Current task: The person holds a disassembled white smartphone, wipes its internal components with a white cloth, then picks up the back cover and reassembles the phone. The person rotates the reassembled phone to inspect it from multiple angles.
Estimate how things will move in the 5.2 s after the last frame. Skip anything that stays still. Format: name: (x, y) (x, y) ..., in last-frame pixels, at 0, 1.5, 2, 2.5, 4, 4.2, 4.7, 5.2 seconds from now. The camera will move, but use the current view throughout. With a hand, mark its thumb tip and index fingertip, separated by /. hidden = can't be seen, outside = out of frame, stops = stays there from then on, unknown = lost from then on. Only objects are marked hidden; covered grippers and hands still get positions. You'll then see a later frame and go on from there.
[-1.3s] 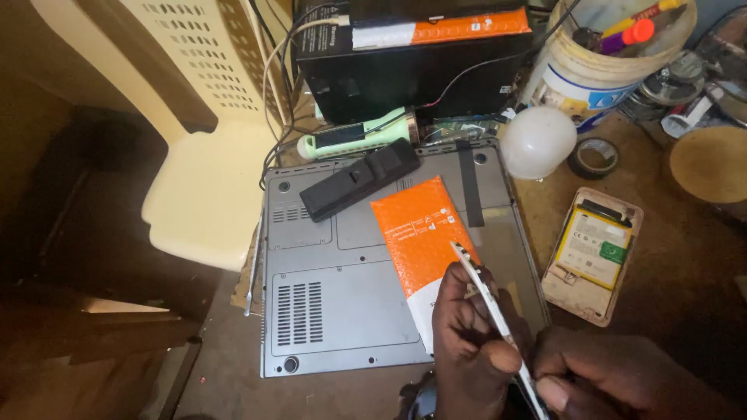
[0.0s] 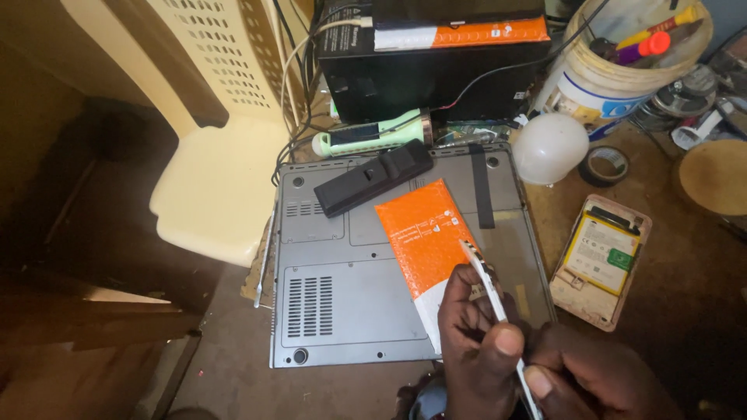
left hand: (514, 335)/(499, 288) (503, 332)/(492, 298) (508, 331)/(492, 302) stops
right hand: (529, 377)/(533, 396) (533, 394)/(551, 410) (525, 381)/(535, 399) (529, 384)/(541, 402) (523, 382)/(535, 407) (536, 393)/(545, 409) (526, 389)/(532, 403) (529, 384)/(548, 404)

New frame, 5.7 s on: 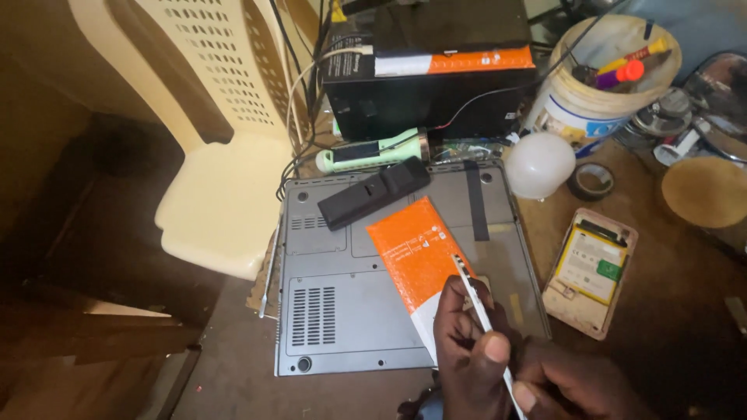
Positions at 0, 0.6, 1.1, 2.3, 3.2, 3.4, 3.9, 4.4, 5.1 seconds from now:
left hand: (502, 340)/(485, 309) (496, 340)/(483, 310) (498, 338)/(482, 307) (497, 337)/(481, 313) (494, 341)/(482, 314) (490, 342)/(481, 311) (502, 342)/(486, 312) (497, 339)/(483, 310) (486, 336)/(480, 305)
right hand: (519, 391)/(546, 409) (512, 382)/(513, 396) (514, 393)/(532, 408) (515, 388)/(512, 403) (516, 395)/(545, 410) (513, 390)/(524, 407) (516, 390)/(530, 412) (516, 392)/(539, 409) (513, 393)/(537, 407)

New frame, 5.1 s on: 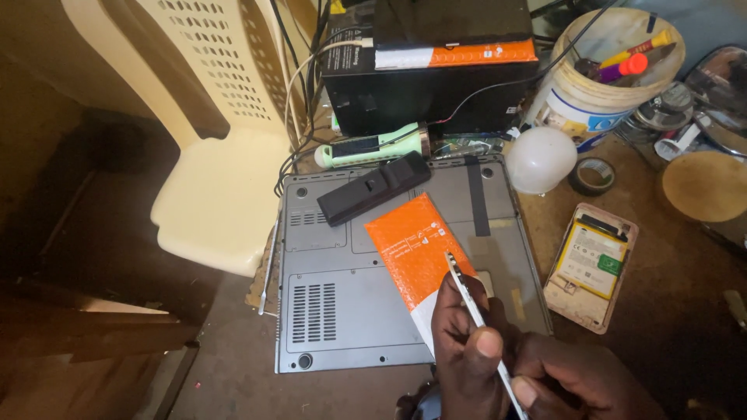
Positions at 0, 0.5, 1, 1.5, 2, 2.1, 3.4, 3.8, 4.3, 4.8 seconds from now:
left hand: (491, 333)/(484, 302) (503, 342)/(483, 316) (502, 338)/(482, 314) (516, 338)/(495, 300) (515, 338)/(490, 310) (512, 341)/(489, 299) (518, 340)/(487, 310) (503, 340)/(482, 312) (509, 338)/(485, 307) (509, 342)/(488, 303)
right hand: (517, 389)/(540, 404) (514, 381)/(487, 380) (516, 387)/(472, 363) (530, 387)/(522, 403) (530, 387)/(498, 389) (525, 387)/(518, 399) (528, 394)/(541, 410) (536, 392)/(534, 410) (522, 387)/(506, 391) (525, 385)/(524, 401)

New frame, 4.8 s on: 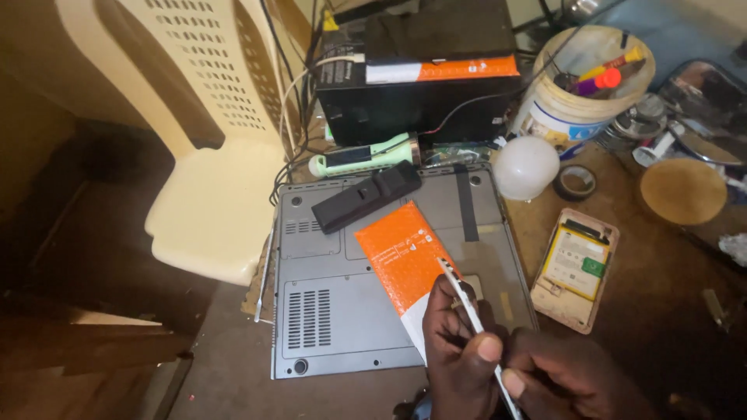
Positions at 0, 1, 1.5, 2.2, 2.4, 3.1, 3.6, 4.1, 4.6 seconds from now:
left hand: (493, 338)/(475, 303) (479, 333)/(468, 312) (488, 341)/(470, 307) (482, 335)/(467, 312) (484, 338)/(468, 315) (489, 326)/(484, 303) (485, 324)/(486, 297) (478, 323)/(475, 310) (477, 325)/(476, 306)
right hand: (511, 381)/(511, 397) (509, 387)/(519, 405) (511, 379)/(521, 395) (506, 388)/(531, 400) (504, 382)/(520, 402) (509, 378)/(524, 394) (504, 380)/(515, 398) (497, 377)/(517, 394) (504, 386)/(522, 403)

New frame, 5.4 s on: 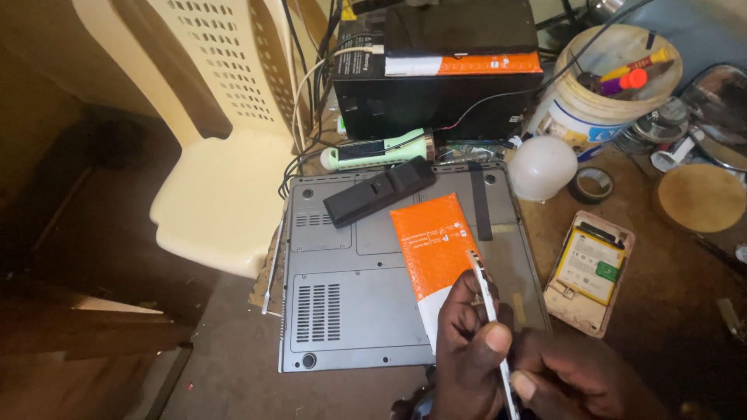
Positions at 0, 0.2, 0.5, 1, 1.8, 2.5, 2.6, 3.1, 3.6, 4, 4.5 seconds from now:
left hand: (499, 329)/(506, 288) (505, 330)/(505, 296) (504, 331)/(507, 295) (505, 332)/(503, 307) (513, 338)/(513, 293) (503, 335)/(494, 310) (509, 333)/(499, 314) (506, 334)/(499, 315) (512, 337)/(512, 287) (516, 338)/(509, 310) (522, 343)/(518, 305)
right hand: (519, 382)/(533, 401) (518, 381)/(530, 400) (520, 387)/(546, 404) (520, 385)/(536, 404) (524, 391)/(548, 411) (525, 388)/(547, 406) (523, 386)/(550, 405) (516, 385)/(533, 401) (515, 384)/(521, 401) (516, 384)/(549, 398) (520, 388)/(552, 403)

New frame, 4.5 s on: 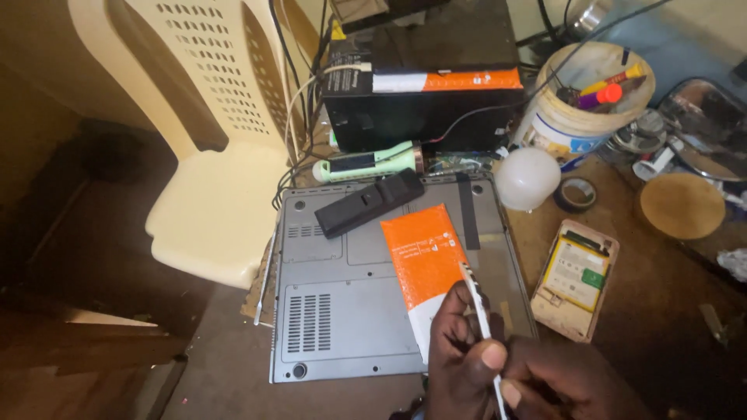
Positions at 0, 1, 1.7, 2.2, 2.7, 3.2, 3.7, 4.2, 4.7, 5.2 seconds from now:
left hand: (500, 346)/(498, 309) (492, 344)/(485, 316) (494, 344)/(483, 316) (492, 341)/(484, 316) (494, 346)/(485, 320) (490, 337)/(486, 318) (494, 337)/(489, 315) stops
right hand: (504, 391)/(537, 404) (505, 399)/(499, 415) (506, 397)/(498, 416) (503, 396)/(508, 415) (504, 389)/(494, 404) (500, 389)/(527, 404) (500, 378)/(499, 396) (500, 382)/(511, 405) (505, 393)/(520, 410) (509, 400)/(517, 412)

